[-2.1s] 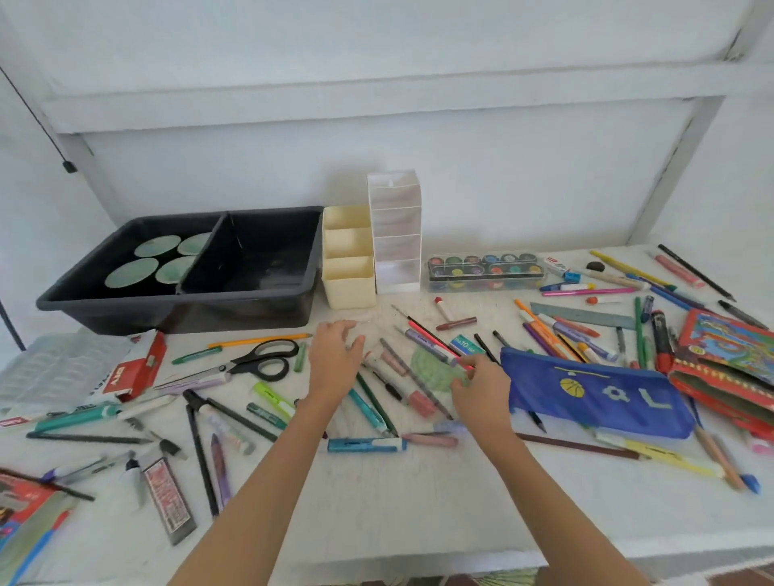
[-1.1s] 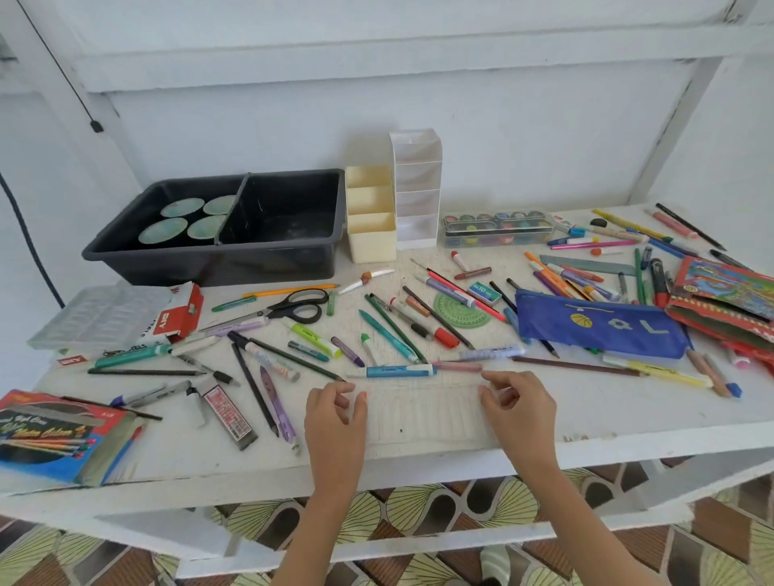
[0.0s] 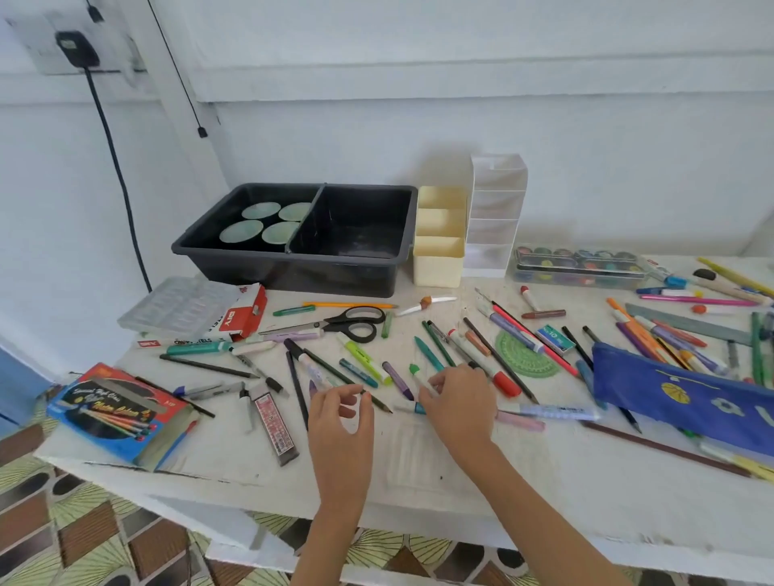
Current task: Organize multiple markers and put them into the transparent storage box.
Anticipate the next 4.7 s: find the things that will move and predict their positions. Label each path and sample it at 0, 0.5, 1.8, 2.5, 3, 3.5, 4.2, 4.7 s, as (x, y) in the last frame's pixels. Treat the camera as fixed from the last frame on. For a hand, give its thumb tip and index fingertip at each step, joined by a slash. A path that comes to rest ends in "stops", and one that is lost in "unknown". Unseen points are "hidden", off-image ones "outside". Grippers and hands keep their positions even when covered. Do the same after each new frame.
green crayon in white wrapper: (422, 379) (457, 330) (564, 458) (541, 466) stops
brown crayon in white wrapper: (437, 300) (437, 300) (519, 457) (527, 465) (531, 458) (527, 463) stops
ochre crayon in white wrapper: (408, 311) (408, 311) (408, 311) (408, 311) (408, 311) (408, 311) (438, 293) (452, 285)
left hand: (366, 394)/(367, 387) (415, 315)/(413, 299) (537, 481)/(527, 457) (527, 511)/(528, 473) (534, 500)/(544, 476) (519, 452)/(534, 432) (452, 298)/(458, 284) (454, 287)/(449, 284)
right hand: (425, 381)/(431, 385) (451, 328)/(455, 322) (562, 466)/(570, 465) (547, 512)/(532, 484) (563, 535)/(546, 474) (571, 479)/(549, 443) (534, 294)/(535, 294) (522, 297)/(529, 292)

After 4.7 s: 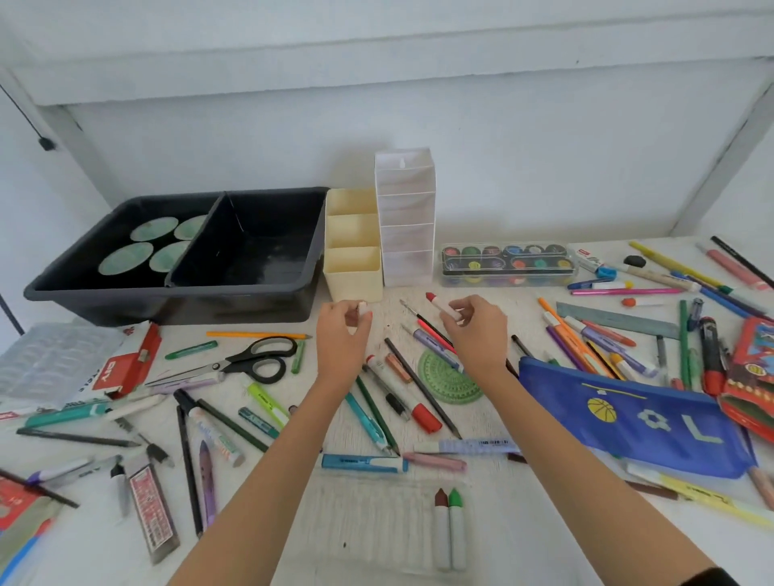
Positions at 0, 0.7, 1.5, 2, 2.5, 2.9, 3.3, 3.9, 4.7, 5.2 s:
red crayon in white wrapper: (443, 306) (445, 478) (421, 539) (421, 517) (420, 522) stops
ochre crayon in white wrapper: (362, 309) (382, 497) (406, 529) (408, 512) (408, 519) stops
black crayon in white wrapper: (120, 489) (120, 489) (120, 489) (120, 489) (120, 489) (120, 489) (117, 483) (52, 498) (280, 511) (372, 534)
peach crayon in white wrapper: (135, 407) (135, 407) (135, 407) (135, 407) (135, 407) (135, 407) (131, 408) (141, 397) (367, 449) (421, 493)
left hand: (366, 309)/(363, 304) (385, 486)/(384, 476) (405, 571)/(424, 535) (406, 565)/(422, 528) (293, 553)/(310, 513) (123, 521)/(119, 503) (130, 504)/(122, 480) (52, 491)/(55, 477) (260, 501)/(260, 491) (375, 538)/(373, 527)
right hand: (444, 311)/(452, 304) (442, 463)/(441, 456) (430, 579)/(421, 546) (425, 579)/(421, 529) (391, 519)/(384, 491) (178, 477)/(165, 478) (140, 405)/(130, 400) (124, 407)/(128, 397) (357, 455)/(354, 433) (422, 507)/(414, 492)

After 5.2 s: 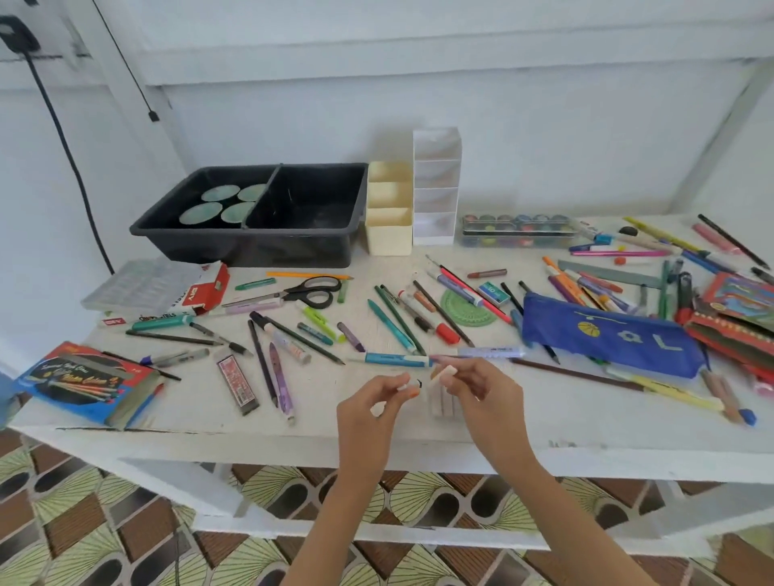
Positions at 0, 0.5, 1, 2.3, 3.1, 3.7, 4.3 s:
peach crayon in white wrapper: (444, 375) (428, 389) (425, 381) hidden hidden hidden (426, 386)
violet crayon in white wrapper: (160, 359) (160, 359) (160, 359) (159, 356) (299, 316) (411, 382) (401, 384)
left hand: (412, 390)/(412, 380) (408, 414)/(419, 394) (405, 410)/(418, 393) (185, 382)/(150, 369) (189, 379)/(165, 366) (405, 418)/(388, 354) (394, 409)/(388, 356)
right hand: (446, 376)/(440, 365) (440, 408)/(429, 394) (434, 418)/(421, 387) (165, 350)/(171, 345) (315, 308)/(309, 301) (411, 375)/(412, 378) (425, 422)/(406, 390)

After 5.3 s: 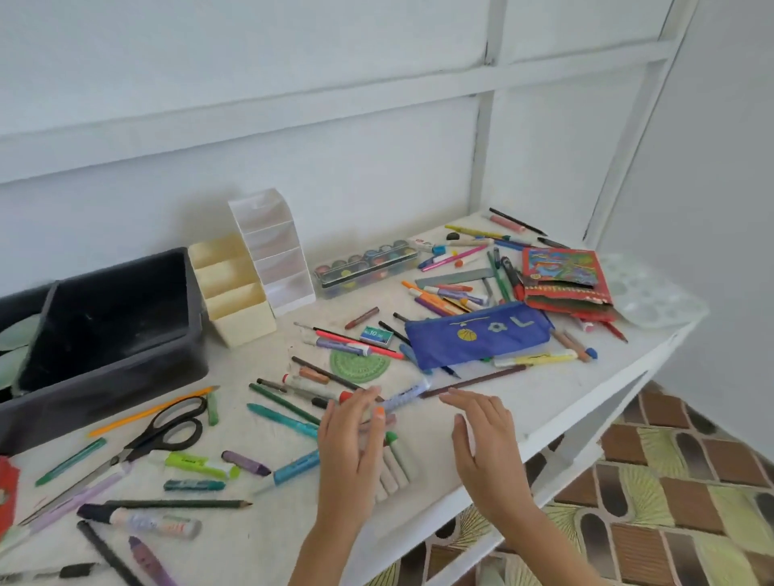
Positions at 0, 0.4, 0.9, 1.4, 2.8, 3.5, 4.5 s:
red-orange crayon in white wrapper: (467, 261) (467, 261) (467, 261) (467, 261) (361, 397) (322, 500) (323, 495)
orange crayon in white wrapper: hidden hidden hidden (464, 264) (306, 412) (290, 535) (309, 502)
left hand: (382, 408)/(390, 387) (454, 306)/(463, 299) (474, 298)/(490, 294) (471, 261)/(472, 258) (300, 408)/(301, 411) (296, 533)/(294, 537) (329, 539)/(327, 513)
right hand: (460, 417)/(440, 398) (520, 317)/(504, 304) (529, 283)/(512, 278) (494, 255)/(480, 253) (361, 385)/(361, 382) (330, 527)/(330, 510) (344, 485)/(340, 454)

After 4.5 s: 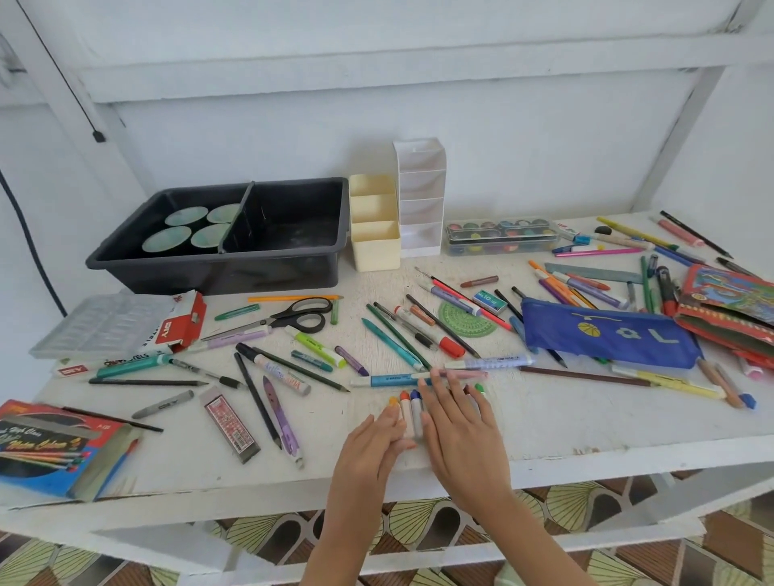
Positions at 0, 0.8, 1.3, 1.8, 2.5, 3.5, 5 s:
dark green crayon in white wrapper: hidden hidden hidden hidden (682, 251) (589, 264) (383, 410)
yellow crayon in white wrapper: (598, 241) (598, 241) (598, 241) (598, 241) (593, 247) (540, 252) (369, 423)
left hand: (403, 444)/(406, 425) (405, 416)/(406, 397) (470, 326)/(462, 325) (591, 247)/(593, 246) (596, 244)/(597, 240) (537, 246)/(537, 244) (371, 444)/(372, 427)
right hand: (428, 408)/(427, 386) (427, 408)/(426, 386) (505, 347)/(488, 331) (663, 275)/(645, 266) (697, 251)/(688, 242) (602, 247)/(594, 259) (385, 440)/(381, 424)

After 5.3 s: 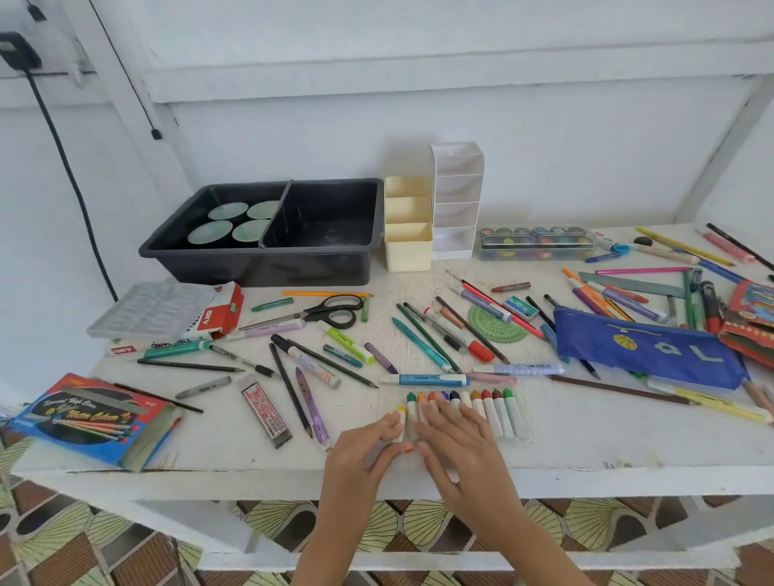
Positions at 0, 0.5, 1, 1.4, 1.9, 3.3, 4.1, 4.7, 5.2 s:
yellow crayon in white wrapper: (400, 420) (402, 412) (401, 405) (401, 414) stops
blue crayon in white wrapper: outside outside outside outside hidden outside (549, 377) (412, 397) (390, 410)
blue pencil case: (648, 349) (648, 349) (648, 349) (648, 349) (642, 343) (612, 324) stops
left hand: (407, 443)/(413, 426) (413, 441)/(409, 433) (412, 433)/(410, 421) (540, 406)/(537, 385) (636, 406)/(603, 374) (624, 408)/(592, 372) (502, 398)/(484, 368) (432, 444)/(387, 374) (409, 442)/(377, 373)
right hand: (420, 442)/(410, 414) (453, 424)/(450, 393) (449, 425)/(442, 396) (596, 427)/(572, 398) (729, 394)/(723, 356) outside (541, 358)/(547, 350) (408, 386)/(419, 386) (391, 432)/(383, 422)

